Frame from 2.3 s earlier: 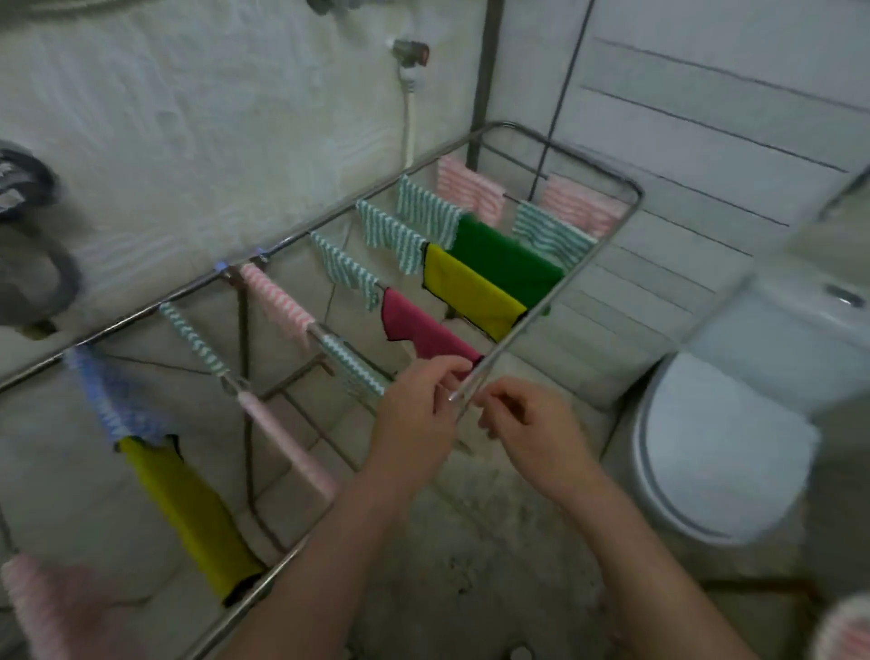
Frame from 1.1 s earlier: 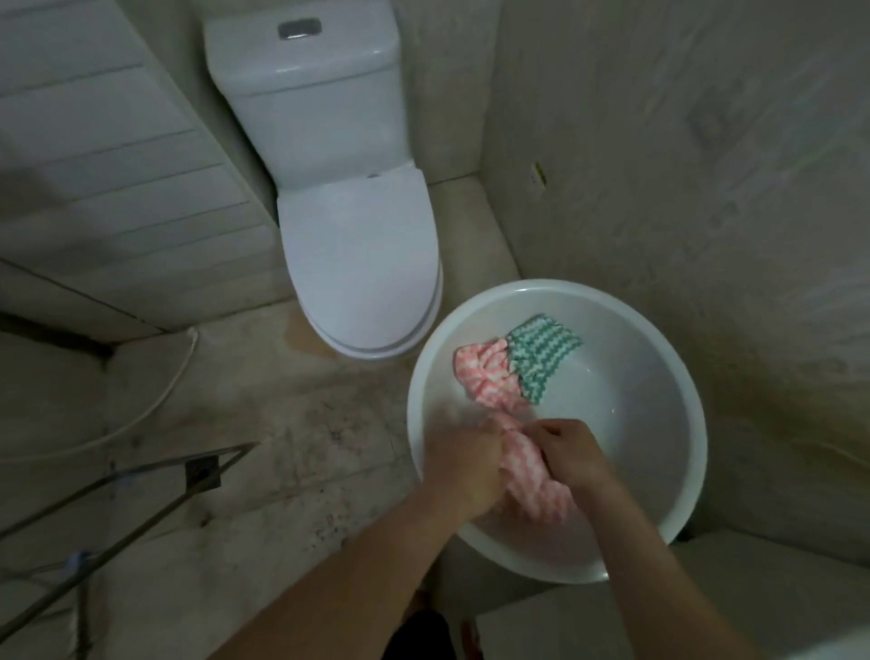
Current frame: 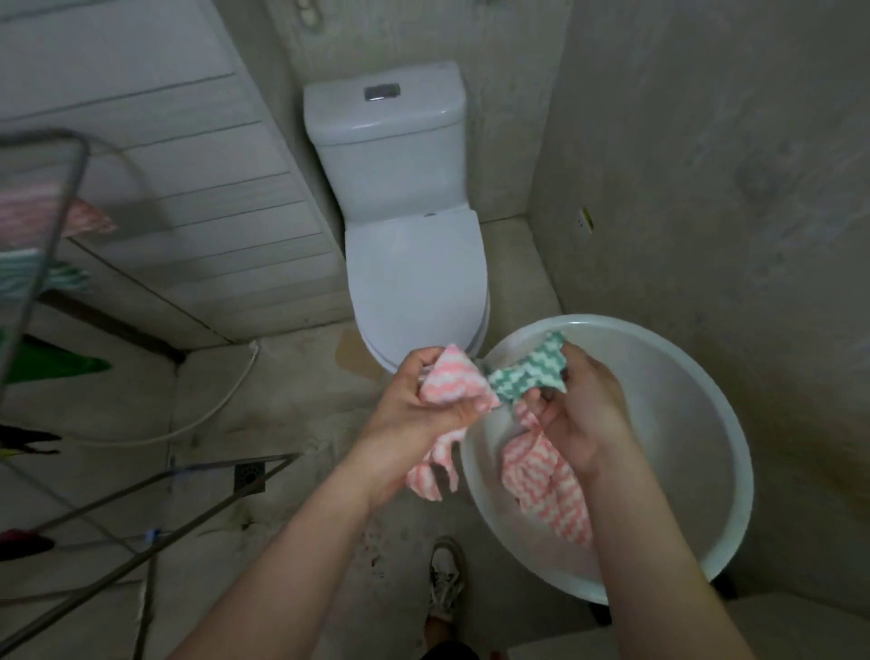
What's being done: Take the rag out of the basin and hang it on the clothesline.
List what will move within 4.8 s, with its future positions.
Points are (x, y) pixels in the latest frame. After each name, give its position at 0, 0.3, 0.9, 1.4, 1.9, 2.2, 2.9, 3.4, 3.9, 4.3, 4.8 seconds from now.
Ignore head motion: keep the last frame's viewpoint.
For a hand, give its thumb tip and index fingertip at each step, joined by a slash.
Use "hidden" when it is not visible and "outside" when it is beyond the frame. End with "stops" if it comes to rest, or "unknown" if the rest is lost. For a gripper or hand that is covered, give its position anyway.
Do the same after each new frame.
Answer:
pink and white zigzag rag: (449, 401) (309, 469) outside hidden hidden hidden hidden outside outside outside outside
green and white zigzag rag: (530, 370) (371, 410) outside outside outside hidden outside outside outside outside outside
left hand: (490, 405)/(464, 359) (365, 400)/(362, 418) outside outside unknown
right hand: (546, 341)/(542, 347) (385, 341)/(371, 363) outside outside outside unknown

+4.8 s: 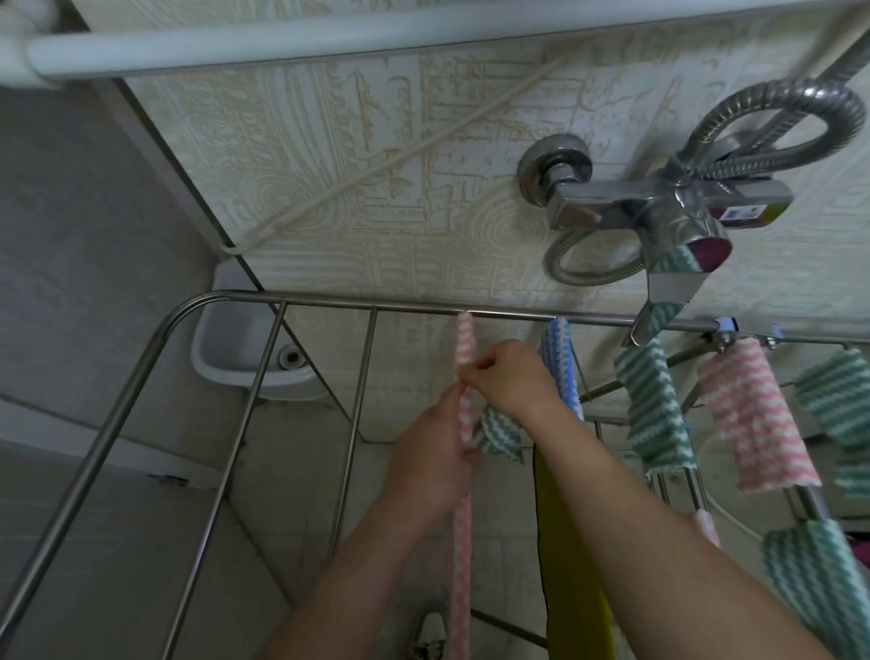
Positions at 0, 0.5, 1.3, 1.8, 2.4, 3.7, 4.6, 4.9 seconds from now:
pink and white zigzag rag: (465, 374) (462, 364) (464, 344) (464, 344) (464, 344) (461, 371) (454, 377) (454, 377)
green and white zigzag rag: (499, 433) (515, 440) (380, 432) (343, 454) (363, 389) (369, 379) (372, 398) (372, 398)
left hand: (486, 444)/(482, 378) (486, 405)/(482, 375) (296, 387)/(316, 374) (295, 380)/(285, 356) (325, 377)/(327, 315) (362, 403)/(364, 343) (557, 487)/(630, 449) outside
right hand: (458, 364)/(469, 381) (486, 398)/(486, 367) (489, 400)/(463, 406) (425, 393)/(405, 398) (419, 355)/(432, 334) (452, 405)/(461, 367) (727, 556)/(698, 534) outside

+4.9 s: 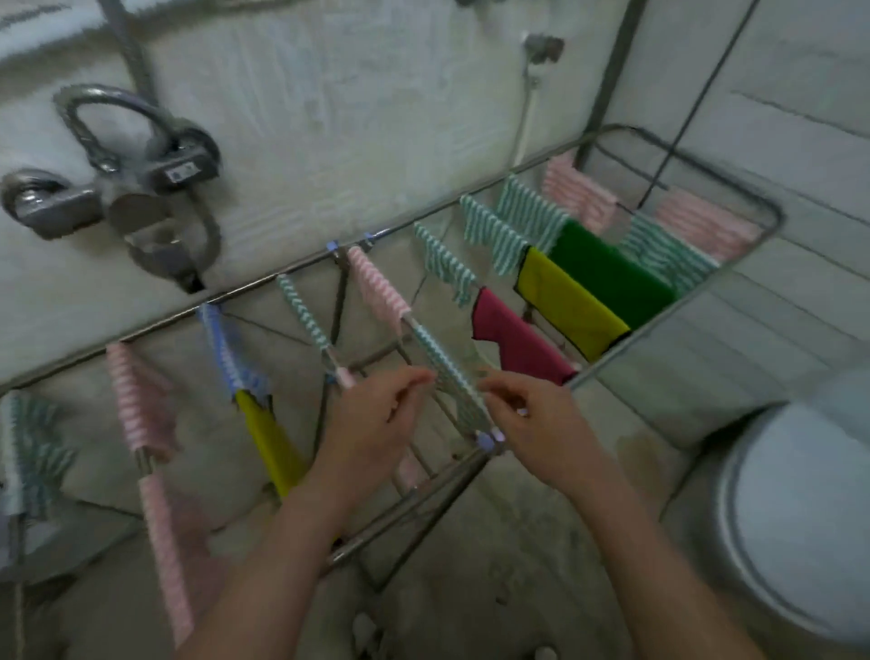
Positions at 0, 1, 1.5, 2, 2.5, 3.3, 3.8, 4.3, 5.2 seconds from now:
pink and white zigzag rag: hidden outside outside outside outside outside outside outside (401, 559)
left hand: (417, 386)/(433, 373) outside outside outside outside outside outside outside (326, 486)/(337, 480)
right hand: (487, 393)/(472, 386) outside outside outside outside outside outside outside (403, 447)/(407, 456)

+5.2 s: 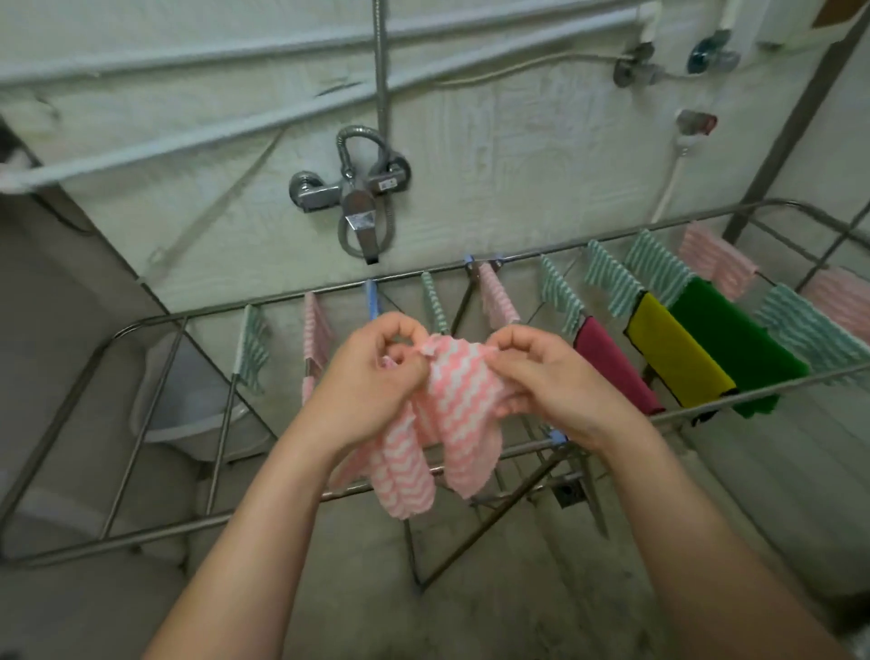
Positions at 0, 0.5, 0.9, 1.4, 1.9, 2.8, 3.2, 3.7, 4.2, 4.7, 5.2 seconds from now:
pink and white zigzag rag: (462, 406) (253, 375) (229, 402) (175, 457) (198, 454) stops
pink and white zigzag rag: (394, 469) (200, 468) (188, 521) (153, 550) (155, 549) (159, 547) (86, 477) (100, 428) (85, 458) (134, 466) (134, 464)
left hand: (429, 356)/(437, 353) (190, 360)/(179, 373) (194, 419)/(193, 434) (127, 498)/(126, 501) (170, 488)/(158, 491) (171, 472)/(163, 472) (60, 430)/(51, 411) outside/(7, 424) outside (40, 533)/(35, 503) (110, 506)/(108, 495)
right hand: (481, 360)/(482, 364) (304, 319)/(307, 321) (272, 329)/(266, 336) (203, 385)/(201, 392) (219, 372)/(210, 374) (184, 395)/(191, 401) (108, 469)/(111, 470) (157, 370)/(153, 370) (130, 380)/(126, 381) (136, 387)/(127, 377) (157, 410)/(147, 414)

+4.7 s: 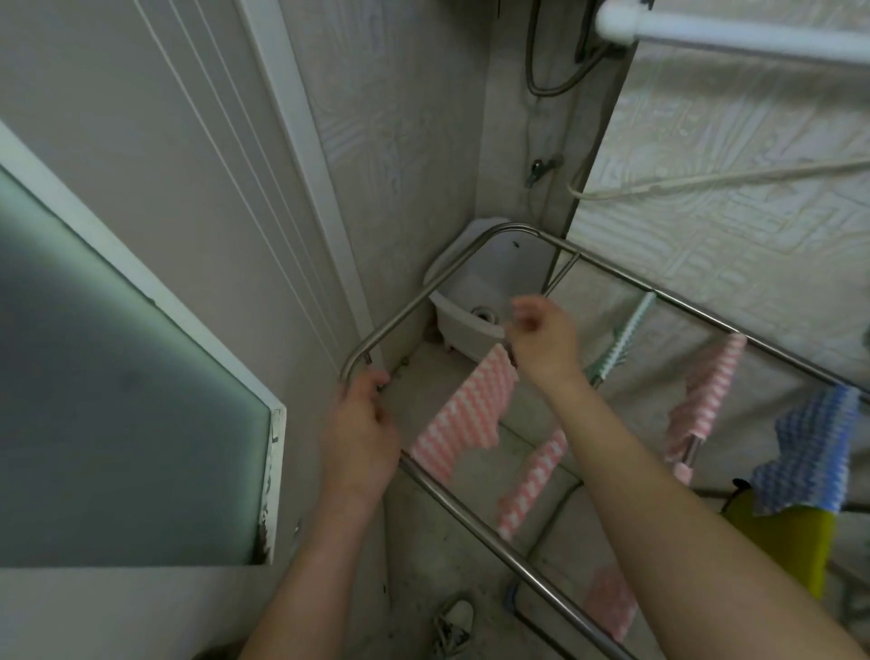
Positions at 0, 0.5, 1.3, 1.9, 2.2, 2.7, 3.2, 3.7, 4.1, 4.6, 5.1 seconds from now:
left hand: (377, 411)/(387, 377) (429, 433)/(431, 416) (435, 422)/(426, 418) (544, 446)/(544, 459) (822, 649)/outside unknown
right hand: (511, 323)/(508, 304) (504, 353)/(493, 349) (486, 365)/(482, 366) (614, 427)/(606, 448) (854, 640)/outside unknown

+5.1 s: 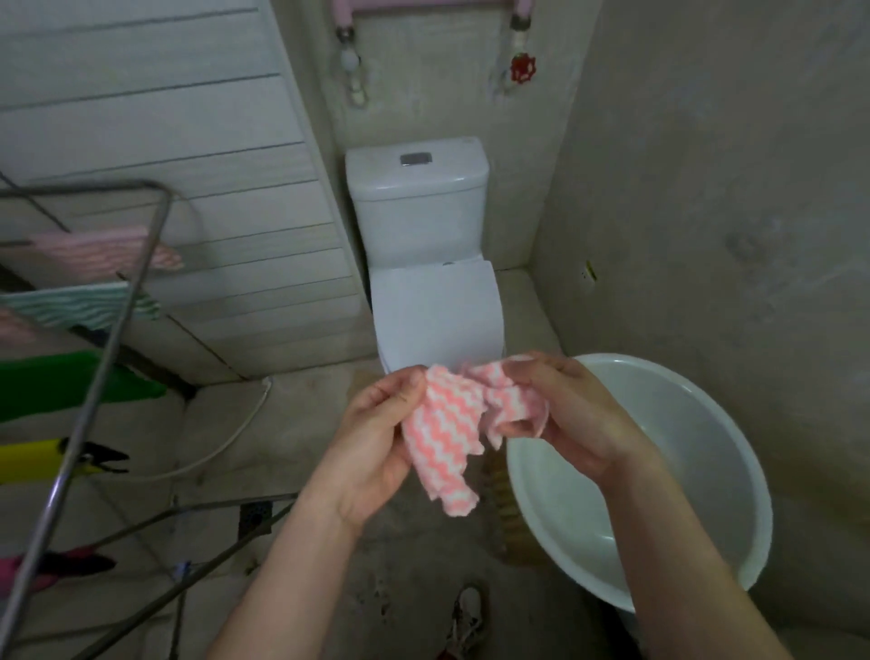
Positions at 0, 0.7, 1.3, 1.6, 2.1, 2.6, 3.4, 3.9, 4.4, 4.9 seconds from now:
pink and white zigzag rag: (442, 433) outside outside outside outside outside outside outside outside outside
pink and white zigzag rag: (513, 401) outside outside (19, 275) outside outside outside (30, 231) (11, 226) (14, 227)
left hand: (425, 383)/(439, 376) outside outside outside outside outside outside outside outside outside
right hand: (502, 370)/(487, 374) outside outside outside outside outside outside (8, 214)/(8, 223) outside outside

